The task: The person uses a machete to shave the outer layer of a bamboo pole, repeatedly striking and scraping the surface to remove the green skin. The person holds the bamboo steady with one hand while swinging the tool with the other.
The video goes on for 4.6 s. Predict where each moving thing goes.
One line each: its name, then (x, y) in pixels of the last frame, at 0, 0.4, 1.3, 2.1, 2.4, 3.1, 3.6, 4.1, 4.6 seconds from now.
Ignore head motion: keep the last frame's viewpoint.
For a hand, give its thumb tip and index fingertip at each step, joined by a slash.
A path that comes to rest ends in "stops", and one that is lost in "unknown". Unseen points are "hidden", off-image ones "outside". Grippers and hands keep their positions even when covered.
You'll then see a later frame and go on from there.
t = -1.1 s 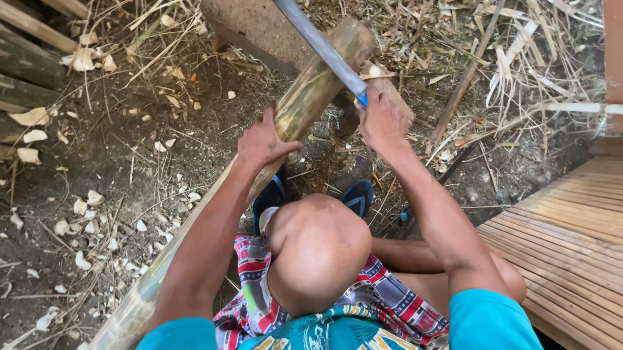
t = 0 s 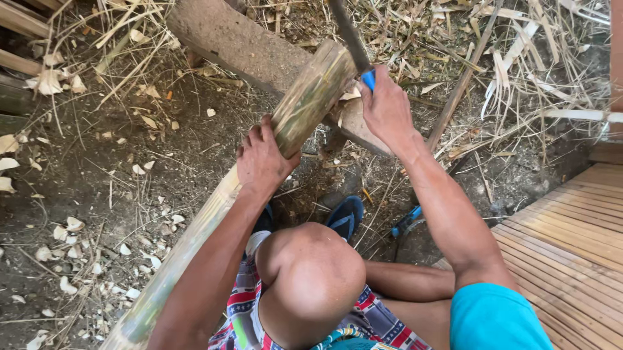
bamboo pole: (226, 194) (224, 197) (223, 192) (217, 195) (211, 195) (243, 200) (221, 200) (222, 202) (245, 196)
machete with blue handle: (354, 47) (350, 37) (356, 60) (340, 34) (351, 67) (339, 48) (346, 50) (335, 47) (330, 40)
left hand: (297, 157)/(265, 115) (294, 157)/(263, 114) (297, 152)/(260, 115) (293, 155)/(263, 119) (291, 150)/(259, 115) (293, 157)/(274, 128) (306, 157)/(273, 111) stops
right hand: (359, 86)/(371, 81) (356, 70)/(365, 67) (379, 116)/(387, 109) (350, 72)/(357, 72) (368, 120)/(377, 115) (353, 96)/(364, 92) (361, 106)/(373, 98) (356, 106)/(365, 97) (345, 91)/(357, 80)

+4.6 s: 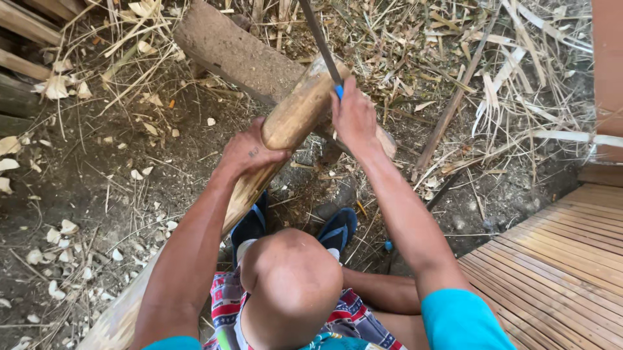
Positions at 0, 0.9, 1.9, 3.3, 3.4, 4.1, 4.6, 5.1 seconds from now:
bamboo pole: (238, 199) (220, 198) (239, 207) (247, 202) (245, 199) (246, 195) (213, 186) (236, 188)
machete with blue handle: (323, 51) (341, 67) (326, 56) (329, 68) (330, 67) (329, 64) (327, 71) (327, 85)
left hand: (289, 158)/(268, 121) (301, 159)/(273, 112) (294, 157)/(282, 125) (296, 161)/(274, 117) (295, 159)/(274, 115) (298, 152)/(273, 112) (293, 152)/(266, 107) (285, 149)/(267, 110)
right hand: (337, 98)/(349, 88) (355, 113)/(366, 105) (338, 98)/(351, 94) (338, 109)/(350, 105) (341, 113)/(353, 107) (337, 103)/(350, 96) (336, 117)/(349, 110) (340, 131)/(350, 127)

